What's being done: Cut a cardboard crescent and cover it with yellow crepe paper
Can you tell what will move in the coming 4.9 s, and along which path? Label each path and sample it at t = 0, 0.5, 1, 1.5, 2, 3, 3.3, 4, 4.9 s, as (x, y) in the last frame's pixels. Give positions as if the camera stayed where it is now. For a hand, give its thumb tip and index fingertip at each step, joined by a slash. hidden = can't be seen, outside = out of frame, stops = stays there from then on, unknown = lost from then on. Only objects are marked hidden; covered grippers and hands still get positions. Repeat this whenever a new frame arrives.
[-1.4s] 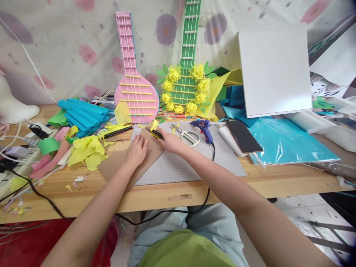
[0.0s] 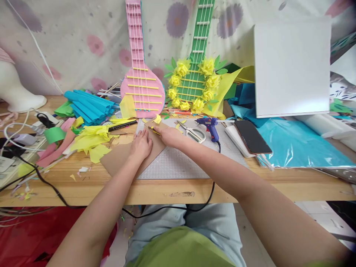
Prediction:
yellow and black utility knife: (155, 131) (161, 135) (167, 140) (174, 146) (182, 150) (157, 133) (153, 129) (150, 128) (163, 138)
right hand: (159, 134)/(153, 128) (166, 140)/(159, 132) (172, 146)/(165, 135) (179, 151)/(171, 140) (187, 156)/(179, 145) (160, 136)/(155, 127) (155, 132)/(151, 125) (155, 130)/(151, 127) (168, 141)/(161, 133)

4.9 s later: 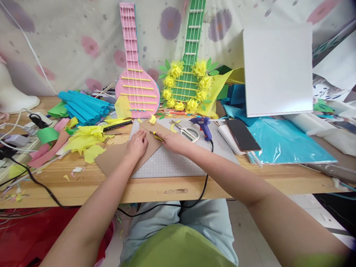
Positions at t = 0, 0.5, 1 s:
yellow and black utility knife: (158, 137) (167, 144) (173, 149)
right hand: (162, 140)/(156, 133) (172, 149)/(165, 139) (180, 152)/(171, 142)

